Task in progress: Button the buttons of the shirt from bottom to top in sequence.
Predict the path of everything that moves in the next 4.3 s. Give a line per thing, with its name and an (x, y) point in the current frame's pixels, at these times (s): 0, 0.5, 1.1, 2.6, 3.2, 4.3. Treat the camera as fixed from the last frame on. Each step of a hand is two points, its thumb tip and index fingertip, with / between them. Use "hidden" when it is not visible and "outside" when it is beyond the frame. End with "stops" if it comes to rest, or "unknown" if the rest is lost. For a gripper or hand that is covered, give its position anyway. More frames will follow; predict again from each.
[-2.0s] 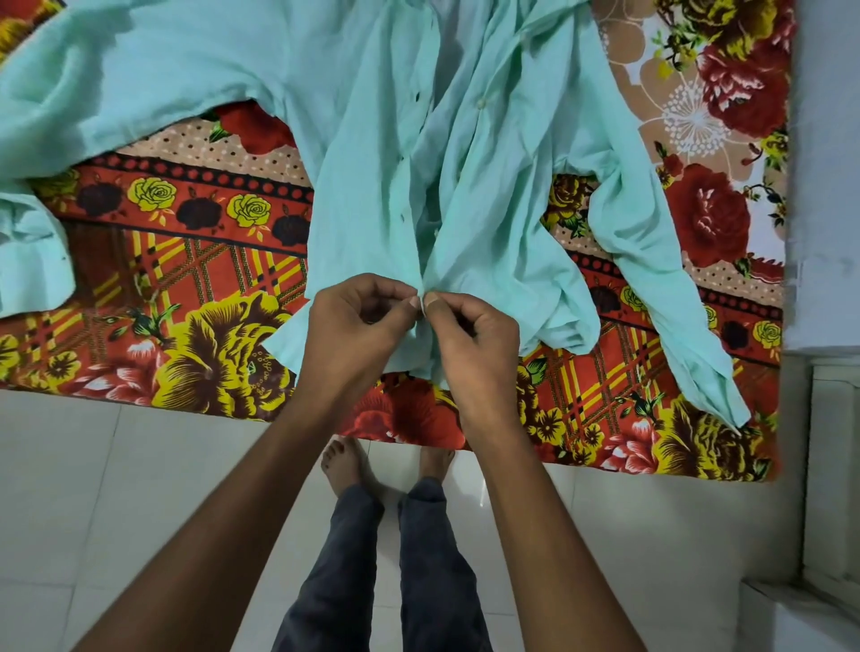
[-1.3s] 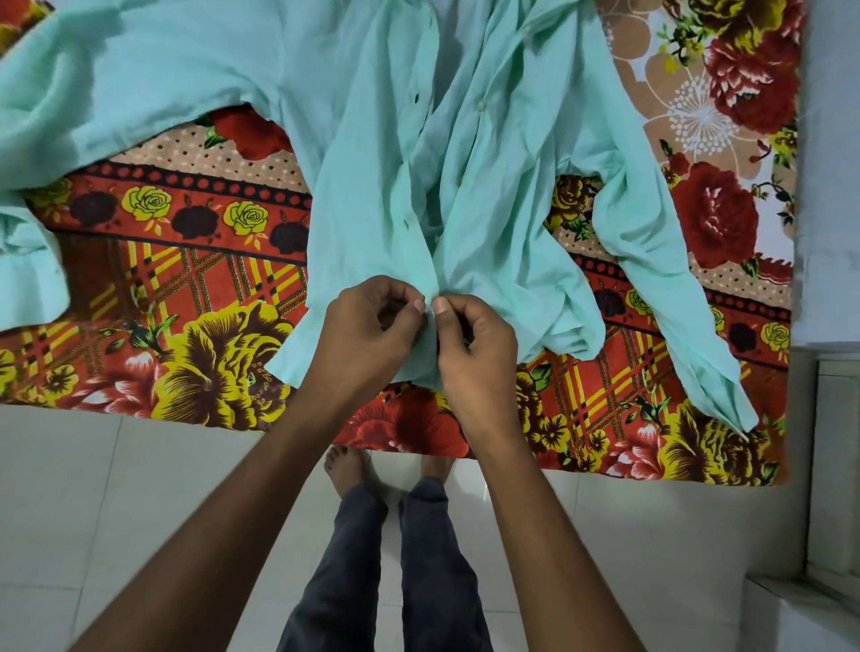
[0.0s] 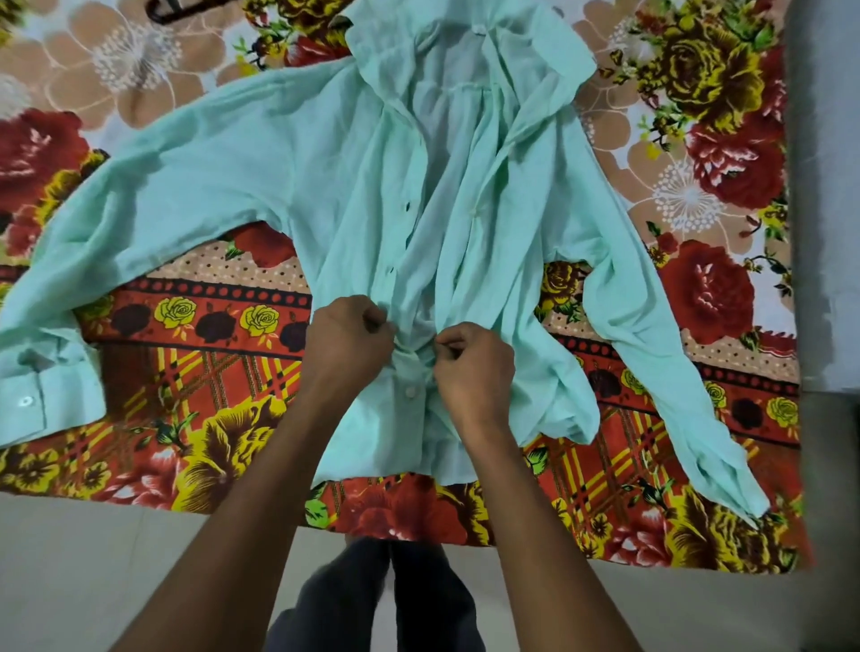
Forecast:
left hand: (385, 323)/(379, 329) (398, 331)/(397, 322) (394, 339)/(393, 315) (389, 265)/(394, 277) (409, 263)/(416, 265) (422, 206)/(401, 221)
right hand: (445, 348)/(438, 338) (422, 324)/(421, 319) (417, 327)/(416, 322) (449, 256)/(444, 264) (436, 252)/(429, 255) (468, 211)/(472, 208)

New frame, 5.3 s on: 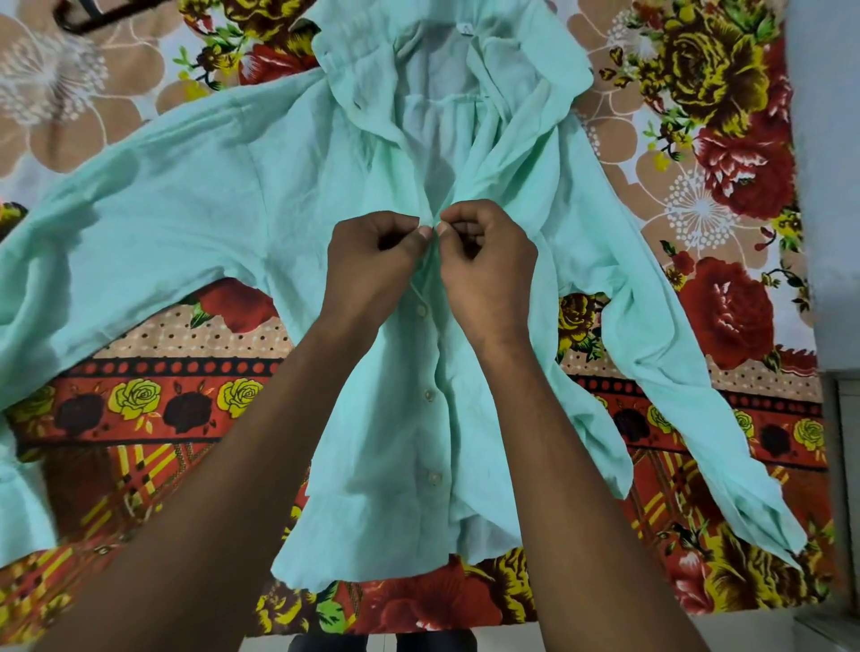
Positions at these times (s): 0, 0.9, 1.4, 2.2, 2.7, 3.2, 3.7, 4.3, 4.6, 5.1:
left hand: (424, 232)/(424, 245) (425, 244)/(433, 243) (428, 233)/(431, 236) (406, 161)/(405, 188) (422, 140)/(425, 150) (453, 148)/(456, 154) (448, 154)/(450, 174) (448, 151)/(448, 163) (433, 136)/(442, 145) (441, 142)/(443, 146)
right hand: (449, 226)/(447, 219) (452, 238)/(470, 234) (452, 228)/(471, 227) (482, 185)/(472, 187) (478, 181)/(478, 181) (473, 153)/(469, 161) (469, 154)/(462, 164) (472, 153)/(473, 154) (472, 142)/(471, 143) (467, 147)/(464, 147)

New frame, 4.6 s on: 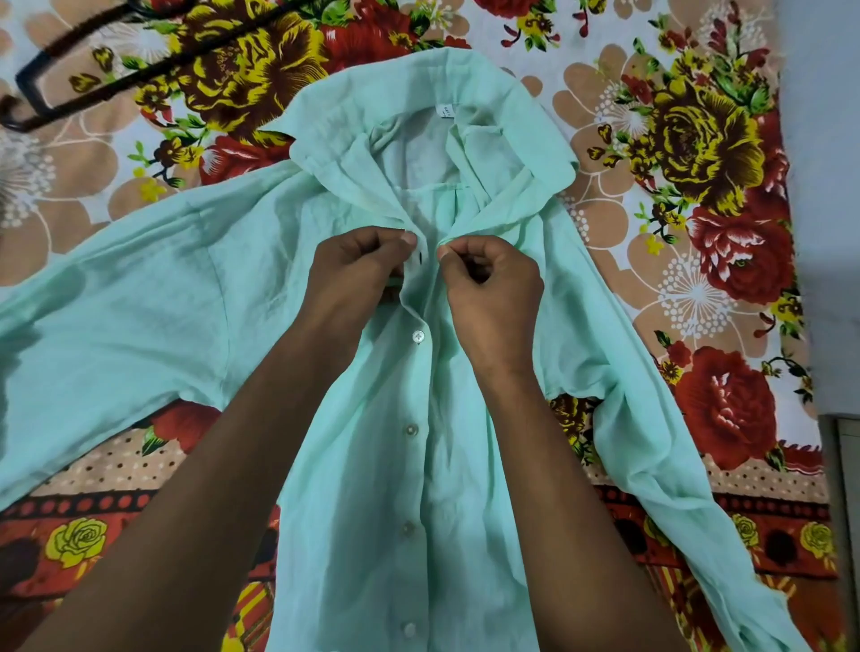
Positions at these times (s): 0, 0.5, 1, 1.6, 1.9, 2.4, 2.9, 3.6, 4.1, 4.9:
left hand: (407, 244)/(417, 253) (415, 251)/(419, 253) (412, 271)/(412, 252) (420, 268)/(401, 253) (397, 201)/(377, 229) (385, 209)/(396, 215) (438, 213)/(411, 245) (430, 196)/(411, 230) (420, 220)/(430, 233) (420, 195)/(430, 210)
right hand: (449, 250)/(448, 249) (444, 255)/(441, 254) (443, 258)/(435, 258) (441, 253)/(430, 262) (492, 236)/(490, 237) (477, 214)/(475, 228) (456, 217)/(465, 217) (469, 205)/(472, 202) (459, 200)/(463, 193) (459, 197)/(479, 192)

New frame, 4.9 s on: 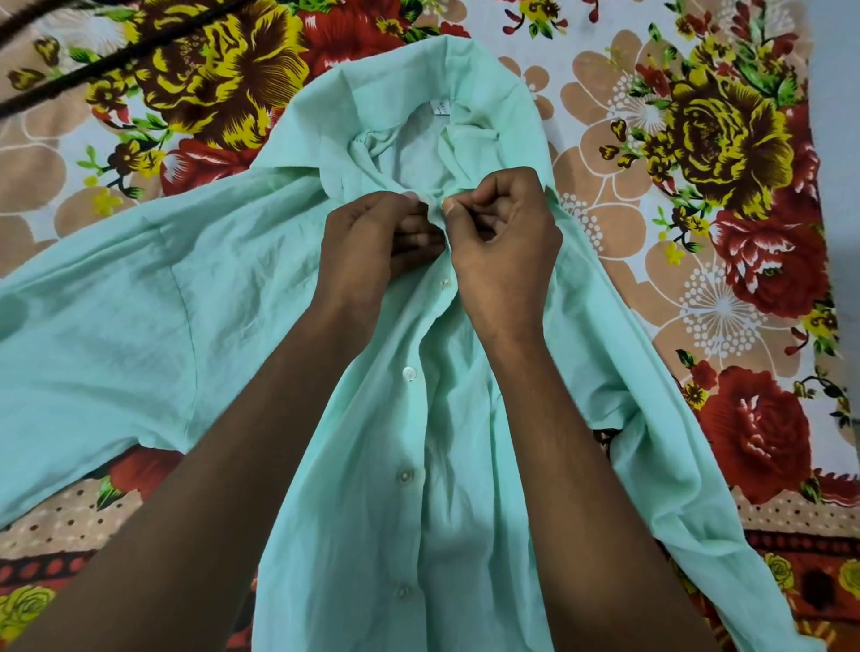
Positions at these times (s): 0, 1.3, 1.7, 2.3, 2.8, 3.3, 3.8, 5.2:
mint green button-up shirt: (408, 449) (407, 448) (407, 449) (407, 450) (407, 449) (406, 449) (398, 448) outside
left hand: (413, 205)/(425, 223) (419, 224)/(422, 226) (424, 221)/(420, 227) (423, 225)/(424, 225) (422, 225)/(424, 236) (393, 228)/(402, 226) (117, 395)/(101, 351) outside
right hand: (458, 207)/(482, 202) (457, 210)/(476, 212) (452, 209)/(475, 208) (457, 210)/(476, 219) (455, 219)/(479, 224) (431, 231)/(435, 223) (138, 385)/(133, 353) outside

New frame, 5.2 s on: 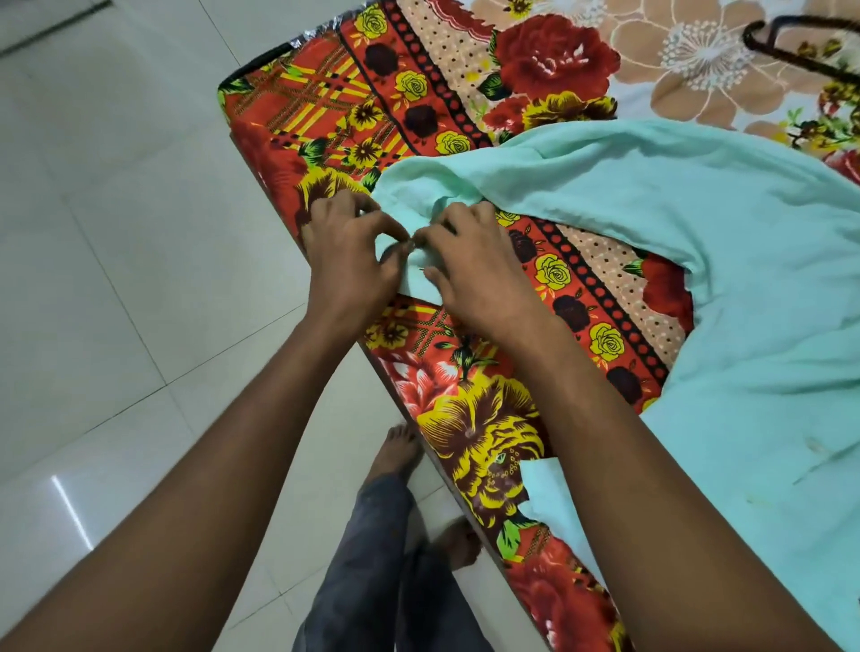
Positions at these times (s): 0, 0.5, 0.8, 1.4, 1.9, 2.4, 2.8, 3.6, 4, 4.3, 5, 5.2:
mint green button-up shirt: (806, 397) (802, 397) (793, 394) (780, 394) (776, 394) (769, 391) stops
left hand: (407, 241)/(401, 234) (405, 241)/(408, 240) (407, 245)/(411, 241) (407, 243)/(413, 242) (407, 240)/(414, 235) (420, 245)/(422, 241) (426, 242)/(427, 242) (423, 252)/(427, 262) (422, 244)/(423, 242) (421, 247)/(423, 243) (430, 252)/(432, 250) (429, 251)/(430, 246)
right hand: (426, 265)/(421, 234) (435, 269)/(431, 246) (430, 256)/(431, 245) (434, 242)/(428, 233) (432, 238)/(428, 232) (433, 247)/(474, 235) (438, 248)/(437, 255) (423, 248)/(423, 256) (436, 269)/(432, 246) (443, 258)/(444, 245) stops

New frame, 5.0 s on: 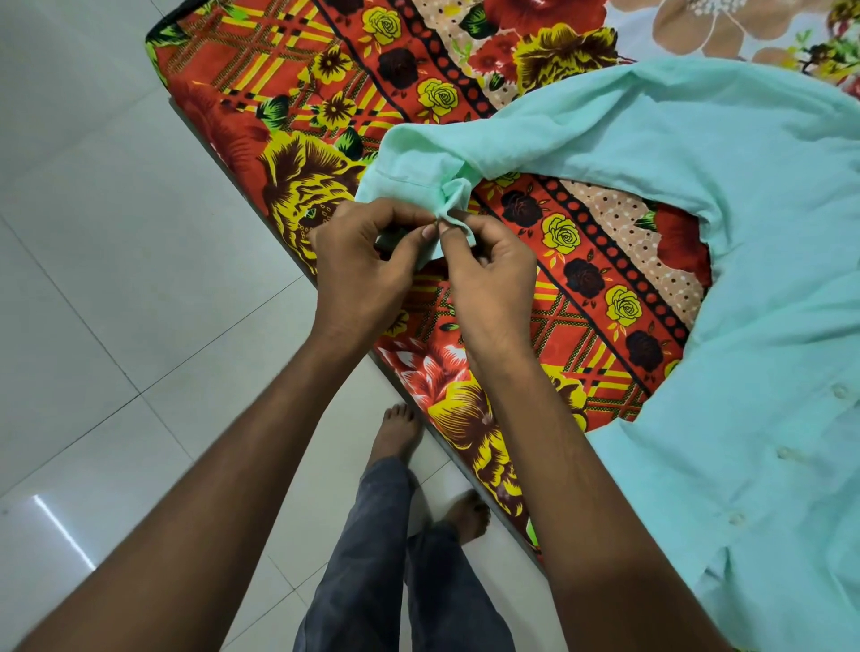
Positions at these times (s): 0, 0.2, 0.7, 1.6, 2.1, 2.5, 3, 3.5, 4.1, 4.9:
left hand: (427, 222)/(429, 220) (426, 222)/(426, 216) (415, 215)/(419, 211) (407, 218)/(386, 193) (414, 221)/(390, 193) (413, 226)/(398, 202) (413, 229)/(386, 188) (416, 216)/(381, 182) (419, 227)/(399, 182) (416, 224)/(422, 218)
right hand: (448, 227)/(439, 219) (446, 228)/(443, 219) (443, 234)/(439, 217) (434, 225)/(428, 219) (437, 222)/(428, 220) (434, 214)/(426, 234) (439, 216)/(437, 227) (438, 210)/(437, 206) (444, 218)/(432, 234) (437, 209)/(424, 223)

